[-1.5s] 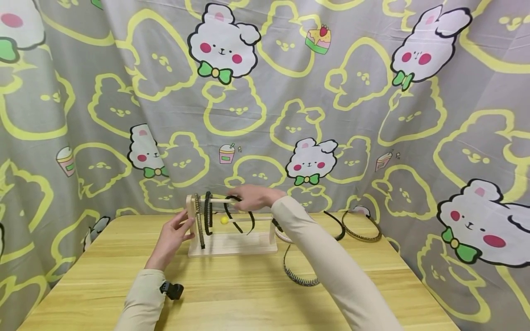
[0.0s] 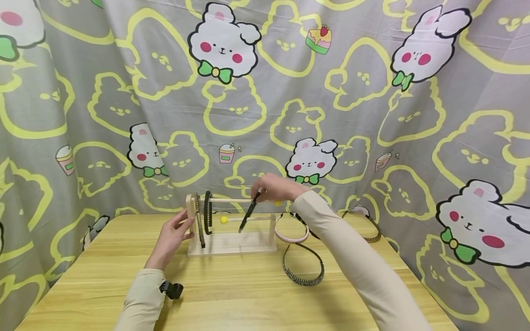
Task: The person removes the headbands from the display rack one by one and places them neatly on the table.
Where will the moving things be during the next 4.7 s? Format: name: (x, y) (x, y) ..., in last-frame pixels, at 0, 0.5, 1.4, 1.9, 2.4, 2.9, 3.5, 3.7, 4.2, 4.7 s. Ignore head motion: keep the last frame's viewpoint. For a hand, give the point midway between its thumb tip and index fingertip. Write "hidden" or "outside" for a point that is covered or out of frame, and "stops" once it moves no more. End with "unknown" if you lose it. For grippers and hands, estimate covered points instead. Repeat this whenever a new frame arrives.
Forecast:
thin black toothed headband: (249, 212) (251, 207) (273, 205) (306, 217) (346, 237) (354, 254) (351, 260) stops
right hand: (255, 202) (261, 200) (295, 215) (325, 236) (358, 262) (363, 279) (359, 284) (357, 286) (354, 291) (341, 263)

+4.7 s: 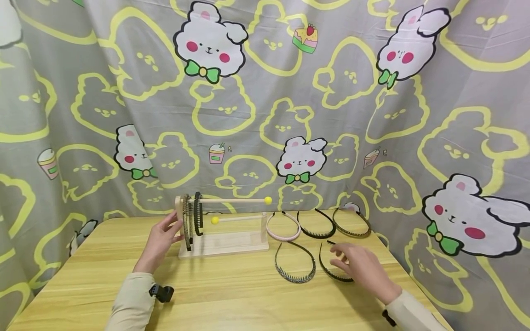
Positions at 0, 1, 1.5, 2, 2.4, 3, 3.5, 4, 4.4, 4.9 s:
thick black ridged headband: (199, 214) (199, 214) (198, 214) (196, 215) (198, 215) (208, 207) (226, 191) (264, 193) (313, 199) (368, 218)
right hand: (331, 259) (204, 210) (191, 209) (189, 213) (190, 214) (205, 206) (230, 195) (274, 199) (326, 210) (380, 231)

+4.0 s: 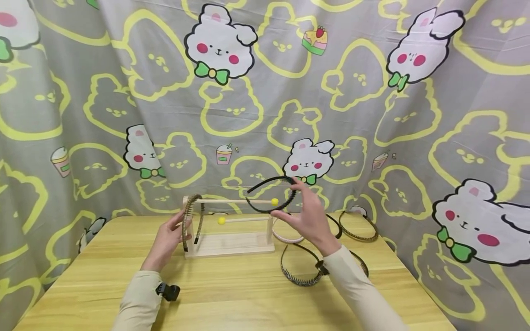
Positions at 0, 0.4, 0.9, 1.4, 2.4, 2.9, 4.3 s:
thick black ridged headband: (272, 195) (321, 201) (376, 221) (391, 250) (387, 263) stops
right hand: (282, 201) (334, 212) (389, 235) (402, 259) (390, 283) (388, 272) (258, 198)

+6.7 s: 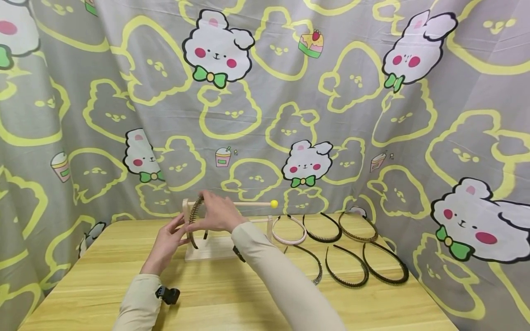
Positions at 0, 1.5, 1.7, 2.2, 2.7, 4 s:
brown toothed headband: (197, 222) (267, 208) (273, 208) (290, 216) (303, 231) (258, 273)
right hand: (191, 212) (271, 206) (279, 209) (298, 218) (311, 237) (268, 288)

